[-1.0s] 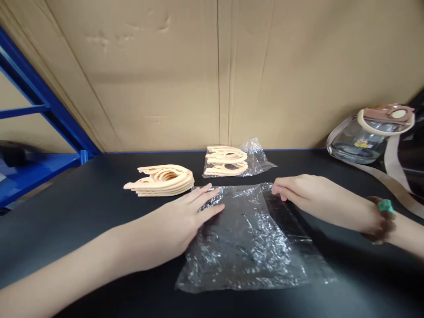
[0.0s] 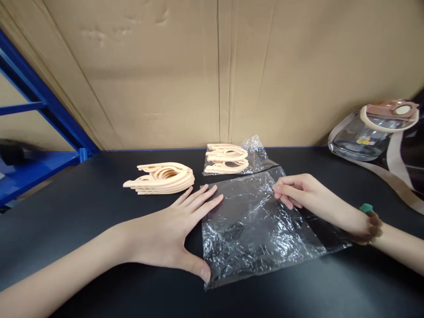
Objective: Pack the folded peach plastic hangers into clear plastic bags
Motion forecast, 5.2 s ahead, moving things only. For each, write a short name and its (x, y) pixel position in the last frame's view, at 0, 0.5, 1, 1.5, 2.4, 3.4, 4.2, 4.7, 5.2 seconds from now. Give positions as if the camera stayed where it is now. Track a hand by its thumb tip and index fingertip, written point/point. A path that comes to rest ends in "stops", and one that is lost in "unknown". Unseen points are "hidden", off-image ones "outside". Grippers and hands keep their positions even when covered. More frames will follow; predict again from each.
clear plastic bag: (260, 226) (254, 221) (255, 226) (257, 226) (257, 235) (252, 226) (250, 223) stops
folded peach plastic hanger: (162, 172) (162, 172) (162, 172) (162, 172) (162, 172) (162, 172) (162, 172) (200, 177) (248, 215)
left hand: (211, 281)/(223, 195) (213, 263)/(220, 195) (209, 274)/(219, 197) (206, 275)/(215, 186) (213, 263)/(220, 185) (215, 247)/(224, 186) (153, 174)/(154, 161) (196, 194)/(194, 164) (230, 239)/(231, 189)
right hand: (271, 186)/(279, 201) (269, 199)/(277, 198) (277, 198)/(297, 204) (275, 212)/(256, 204) (270, 260)/(240, 208) (294, 228)/(264, 200) (278, 198)/(279, 196) (276, 194)/(269, 185) (270, 219)/(263, 223)

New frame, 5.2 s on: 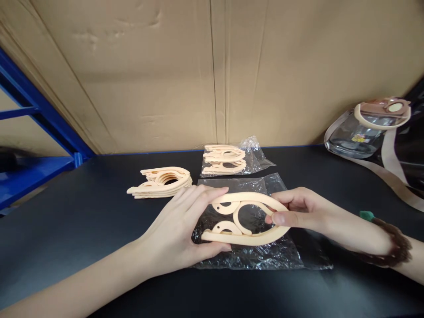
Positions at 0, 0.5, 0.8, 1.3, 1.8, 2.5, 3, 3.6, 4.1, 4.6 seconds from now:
folded peach plastic hanger: (245, 218) (244, 216) (244, 217) (244, 219) (243, 215) (248, 226) (307, 192) (270, 194) (257, 199) (237, 196)
left hand: (228, 243)/(228, 192) (228, 245)/(238, 197) (229, 248)/(240, 203) (231, 255)/(237, 204) (229, 239)/(223, 184) (238, 258)/(229, 201) (217, 232)/(219, 190) (224, 241)/(226, 197) (223, 242)/(227, 198) (224, 242)/(233, 204)
right hand: (267, 221)/(261, 225) (267, 218)/(261, 224) (267, 219)/(261, 225) (266, 218)/(259, 224) (267, 216)/(260, 222) (264, 248)/(244, 202) (307, 186)/(291, 154) (280, 211)/(263, 170) (279, 211)/(263, 172) (259, 202)/(253, 177)

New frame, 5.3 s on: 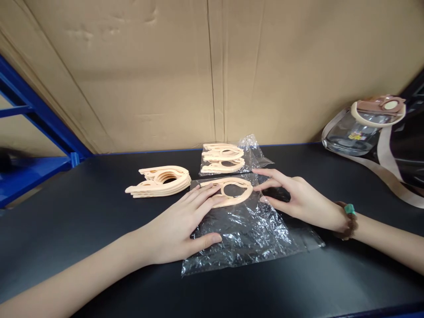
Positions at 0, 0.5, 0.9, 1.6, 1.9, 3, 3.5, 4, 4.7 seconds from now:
clear plastic bag: (245, 223) (245, 224) (245, 224) (248, 235) (249, 237) (240, 235) stops
folded peach plastic hanger: (225, 193) (220, 195) (220, 197) (223, 205) (223, 208) (218, 201) stops
folded peach plastic hanger: (159, 178) (159, 178) (159, 178) (159, 178) (159, 178) (159, 178) (159, 178) (162, 178) (241, 231)
left hand: (221, 238)/(228, 199) (221, 238)/(226, 198) (215, 214)/(220, 186) (220, 218)/(219, 189) (219, 223)/(221, 191) (212, 219)/(227, 193) (201, 201)/(209, 162) (158, 185)/(162, 163) (231, 247)/(234, 197)
right hand: (263, 197)/(251, 172) (261, 200)/(248, 175) (263, 204)/(247, 175) (268, 213)/(244, 192) (266, 197)/(250, 185) (265, 213)/(243, 187) (269, 191)/(256, 179) (273, 193)/(261, 191) (262, 269)/(246, 206)

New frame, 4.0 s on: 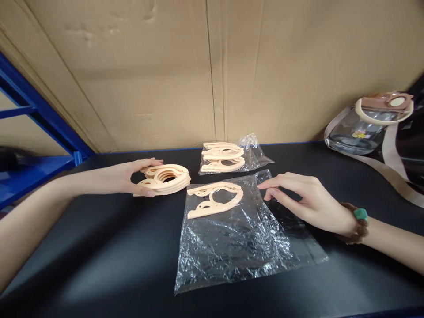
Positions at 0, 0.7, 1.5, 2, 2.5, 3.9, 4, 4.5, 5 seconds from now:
folded peach plastic hanger: (161, 177) (237, 230) (254, 230) (298, 193) (282, 219) (239, 243) (233, 242) (228, 240) (225, 240)
left hand: (157, 184)/(161, 162) (227, 246)/(231, 197) (237, 253)/(241, 204) (195, 277)/(216, 204) (195, 278)/(216, 202) (198, 278)/(215, 200) (195, 282)/(212, 202) unknown
right hand: (271, 192)/(259, 191) (258, 269)/(243, 206) (264, 249)/(239, 206) (304, 201)/(281, 151) (294, 232)/(256, 184) (274, 250)/(243, 202) (269, 247)/(241, 204) (259, 243)/(238, 209) (264, 241)/(240, 204)

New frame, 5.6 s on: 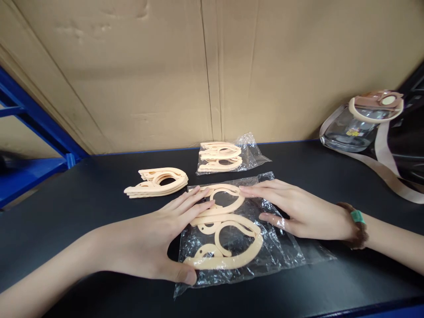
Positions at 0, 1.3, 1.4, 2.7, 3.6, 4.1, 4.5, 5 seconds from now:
clear plastic bag: (243, 233) (241, 235) (241, 235) (243, 233) (243, 235) (245, 236) (247, 238) (252, 243)
folded peach plastic hanger: (158, 181) (158, 181) (158, 180) (246, 242) (310, 196) (265, 201) (249, 201) (231, 202)
right hand: (262, 215)/(239, 190) (265, 217)/(240, 192) (264, 218)/(240, 193) (259, 284)/(239, 223) (318, 198)/(282, 169) (268, 219)/(254, 167) unknown

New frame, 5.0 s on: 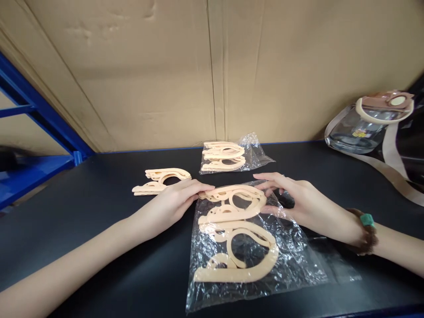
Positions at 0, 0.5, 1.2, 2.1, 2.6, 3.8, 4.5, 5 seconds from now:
folded peach plastic hanger: (163, 180) (163, 180) (164, 180) (228, 208) (304, 163) (285, 236) (244, 250) (236, 254)
left hand: (199, 194)/(213, 190) (203, 198)/(214, 195) (161, 200)/(167, 166) (224, 227)/(221, 179) (215, 227)/(214, 174) (199, 280)/(220, 195) unknown
right hand: (261, 208)/(252, 178) (260, 209)/(250, 181) (259, 209)/(251, 183) (266, 236)/(255, 200) (300, 183)/(291, 149) (301, 244)/(268, 213) (282, 260)/(247, 207) (279, 263)/(243, 212)

